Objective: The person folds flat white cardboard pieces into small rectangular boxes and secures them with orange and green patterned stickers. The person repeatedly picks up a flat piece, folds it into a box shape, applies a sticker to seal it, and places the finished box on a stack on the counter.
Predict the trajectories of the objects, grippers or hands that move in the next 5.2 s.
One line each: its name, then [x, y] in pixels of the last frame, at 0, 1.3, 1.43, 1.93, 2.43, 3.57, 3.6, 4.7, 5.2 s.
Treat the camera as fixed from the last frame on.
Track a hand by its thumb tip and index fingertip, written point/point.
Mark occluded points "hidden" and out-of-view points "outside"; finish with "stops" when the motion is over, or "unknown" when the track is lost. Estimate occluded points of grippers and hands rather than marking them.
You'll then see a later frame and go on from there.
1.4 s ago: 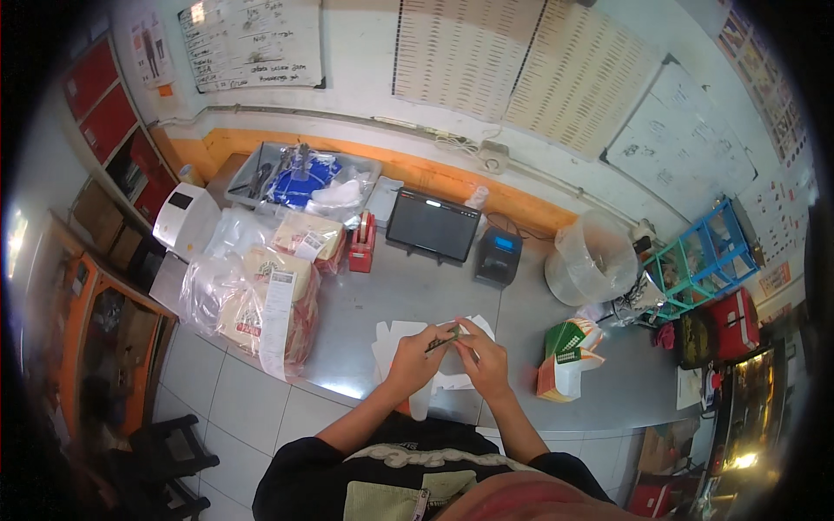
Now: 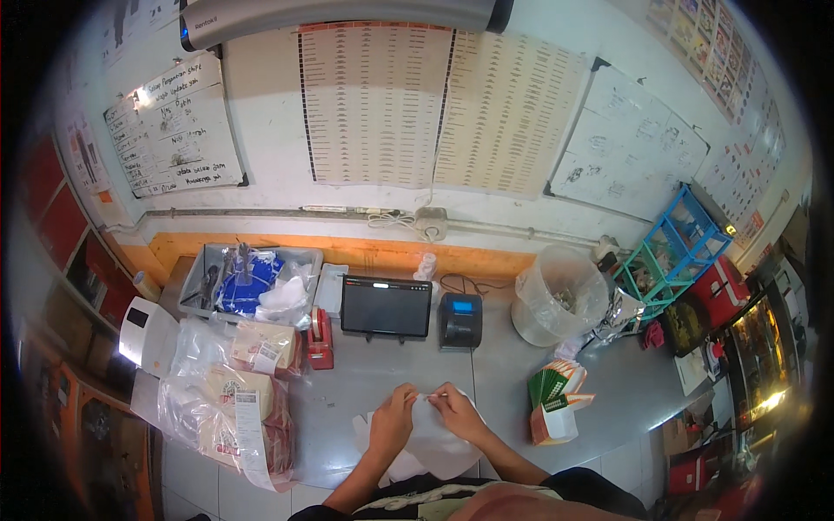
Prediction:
white carton with orange, green and yellow print: [434, 436] [416, 408] [415, 409] [403, 432] [435, 481] [377, 467] [373, 467] [501, 445] [547, 473]
left hand: [419, 399]/[410, 388] [434, 402]/[435, 402] [435, 408]/[435, 407] [421, 433]/[427, 428] [407, 435]/[398, 434] [409, 473]/[397, 462] [405, 469]/[396, 460] [524, 446]/[520, 439] [551, 449]/[542, 441]
right hand: [435, 396]/[438, 396] [439, 405]/[444, 396] [439, 408]/[444, 400] [421, 439]/[425, 430] [445, 423]/[446, 424] [411, 455]/[404, 431] [411, 457]/[406, 432] [523, 457]/[532, 441] [560, 464]/[562, 449]

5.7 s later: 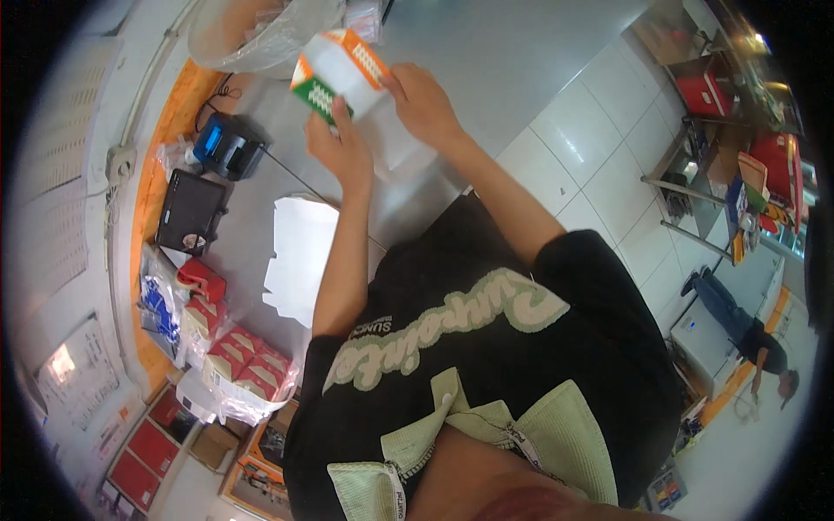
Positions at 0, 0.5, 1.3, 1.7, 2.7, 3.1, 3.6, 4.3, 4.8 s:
white carton with orange, green and yellow print: [362, 102] [378, 118] [376, 110] stops
white carton with orange, green and yellow print: hidden hidden [308, 258] [316, 258] [310, 262] [308, 273] [310, 310] [300, 300] [297, 257]
stack of flat white carton blanks: [304, 260] [304, 260] [313, 261] [320, 259] [308, 268] [307, 279] stops
left hand: [341, 101]/[342, 111] [351, 115]/[346, 128] [301, 308]/[288, 313] [298, 296]/[290, 294] [290, 300]/[273, 295] [298, 299]/[260, 297] [306, 286]/[290, 266] [291, 284]/[289, 281] [263, 269]/[245, 246]
right hand: [387, 84]/[395, 85] [398, 96]/[408, 92] [329, 209]/[320, 186] [336, 206]/[337, 179] [345, 210]/[333, 181] [342, 213]/[333, 197] [309, 267]/[305, 269] [297, 278]/[291, 260] [277, 241]/[257, 196]

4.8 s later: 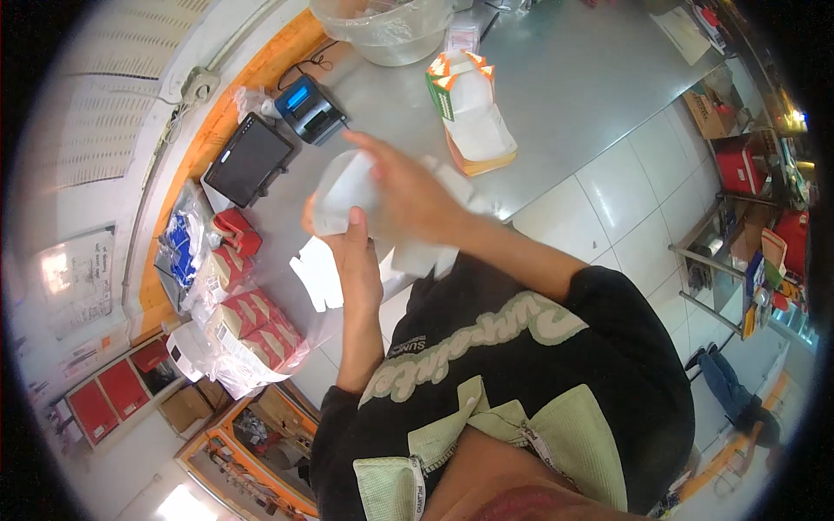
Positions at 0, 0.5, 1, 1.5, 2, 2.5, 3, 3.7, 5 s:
white carton with orange, green and yellow print: [378, 208] [365, 223] [358, 196] [337, 187] [329, 179] [330, 203] [316, 164] [421, 283] [424, 240]
left hand: [340, 208]/[323, 185] [309, 201]/[292, 205] [342, 198]/[332, 189] [351, 177]/[337, 171] [357, 178]/[349, 171] [361, 182]/[353, 172] [368, 196]/[378, 192] [384, 286]/[388, 287] [397, 207]/[393, 204]
right hand: [365, 185]/[360, 138] [357, 178]/[362, 170] [373, 163]/[378, 163] [359, 168]/[357, 166] [365, 161]/[356, 155] [371, 187]/[359, 173] [409, 227]/[407, 227] [404, 242]/[389, 252] [421, 178]/[418, 181]

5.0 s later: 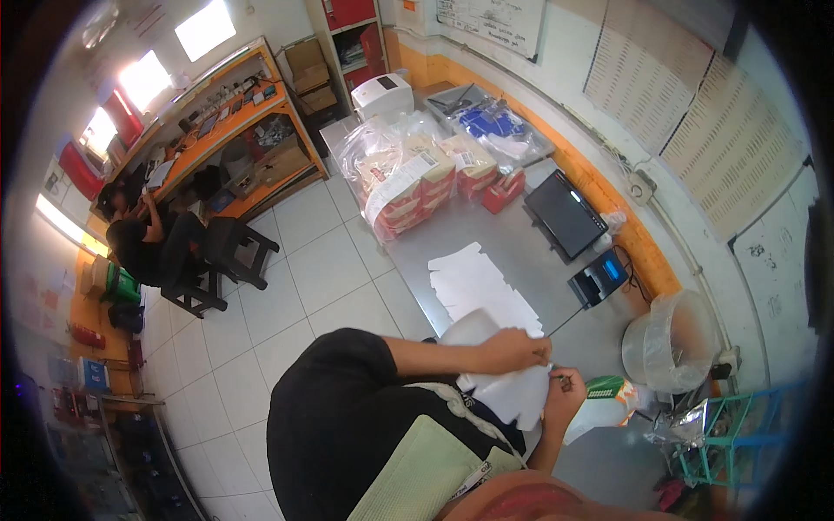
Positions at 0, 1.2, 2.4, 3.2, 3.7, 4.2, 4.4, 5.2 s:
white carton with orange, green and yellow print: [506, 378] [521, 368] [569, 404] [596, 402] [589, 394] [577, 403] [571, 395] [513, 420]
left hand: [539, 360]/[540, 355] [548, 343]/[557, 337] [593, 372]/[599, 355] [605, 383]/[606, 377] [596, 389]/[602, 379] [553, 404]/[566, 396] [563, 386]/[564, 377] [528, 408]/[524, 396]
right hand: [554, 376]/[554, 375] [550, 352]/[558, 342] [600, 386]/[601, 384] [617, 397]/[617, 396] [615, 386]/[628, 381] [613, 384]/[598, 379] [614, 384]/[594, 377] [530, 422]/[533, 410]

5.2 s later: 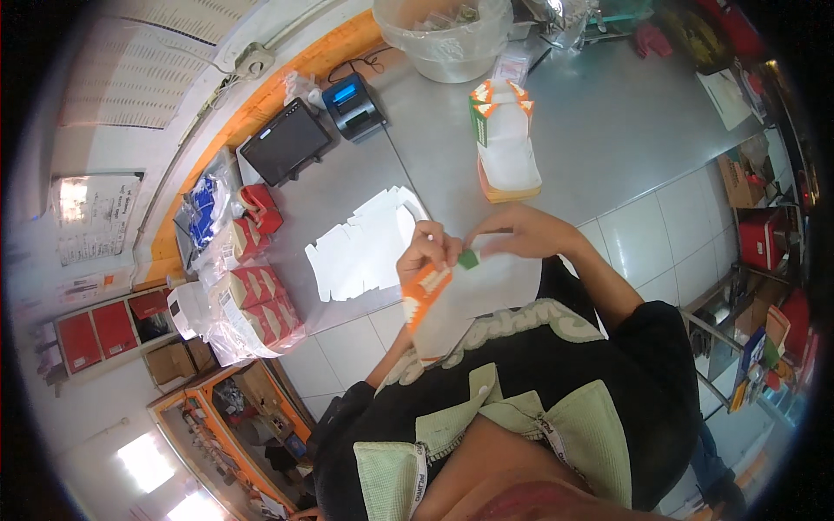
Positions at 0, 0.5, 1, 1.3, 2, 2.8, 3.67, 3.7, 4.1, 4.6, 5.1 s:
white carton with orange, green and yellow print: [465, 289] [404, 230] [394, 237] [476, 251] [498, 159] [506, 150] [497, 145] stops
white carton with orange, green and yellow print: [365, 245] [365, 245] [365, 245] [365, 245] [365, 245] [365, 245] [378, 245] [375, 246] [373, 247] [341, 280] [319, 318]
left hand: [458, 260]/[443, 263] [461, 215]/[453, 204] [459, 208]/[448, 190] [482, 236]/[477, 215] [469, 140]/[473, 145] [493, 140]/[470, 130] [350, 275]/[339, 278] [350, 275]/[337, 276] [359, 280]/[330, 272] [305, 289]/[285, 287] [334, 277]/[323, 265]
right hand: [484, 251]/[472, 242] [473, 198]/[459, 169] [471, 205]/[473, 202] [467, 210]/[475, 182] [537, 177]/[519, 144] [528, 164]/[521, 134] [428, 217]/[427, 185] [426, 219]/[425, 185] [426, 219]/[434, 182] [392, 220]/[388, 204] [344, 240]/[340, 239]

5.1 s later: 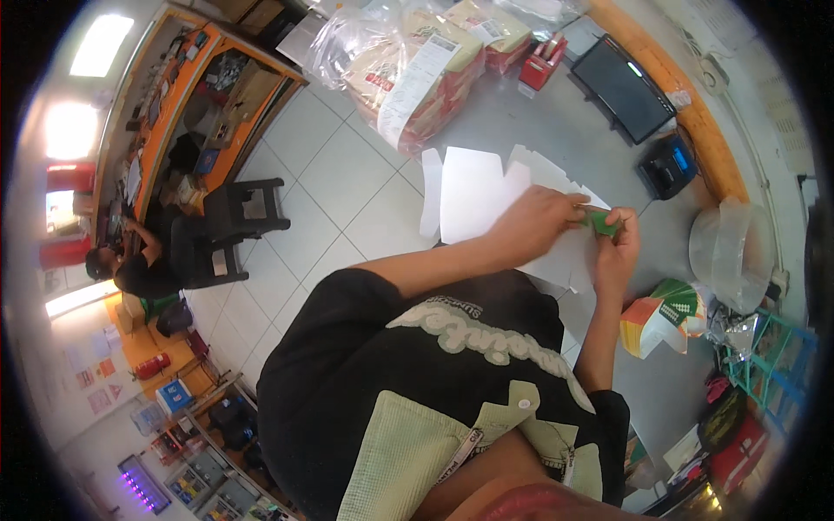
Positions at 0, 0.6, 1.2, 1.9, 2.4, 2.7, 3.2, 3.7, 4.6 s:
white carton with orange, green and yellow print: [515, 215] [540, 246] [579, 234] [559, 165] [576, 181] [578, 186] [579, 189] [563, 194] [588, 270]
left hand: [575, 229]/[584, 213] [576, 229]/[575, 220] [576, 208]/[564, 176] [561, 198]/[561, 171] [571, 205]/[571, 191] [586, 213]/[588, 194] [582, 223]/[586, 200] [575, 236]/[583, 208] [541, 234]/[551, 225]
right hand: [602, 223]/[608, 224] [584, 224]/[596, 222] [565, 194]/[599, 168] [601, 192]/[597, 199] [602, 204]/[597, 198] [601, 211]/[597, 205] [594, 221]/[600, 213] [584, 249]/[589, 237] [541, 268]/[549, 232]

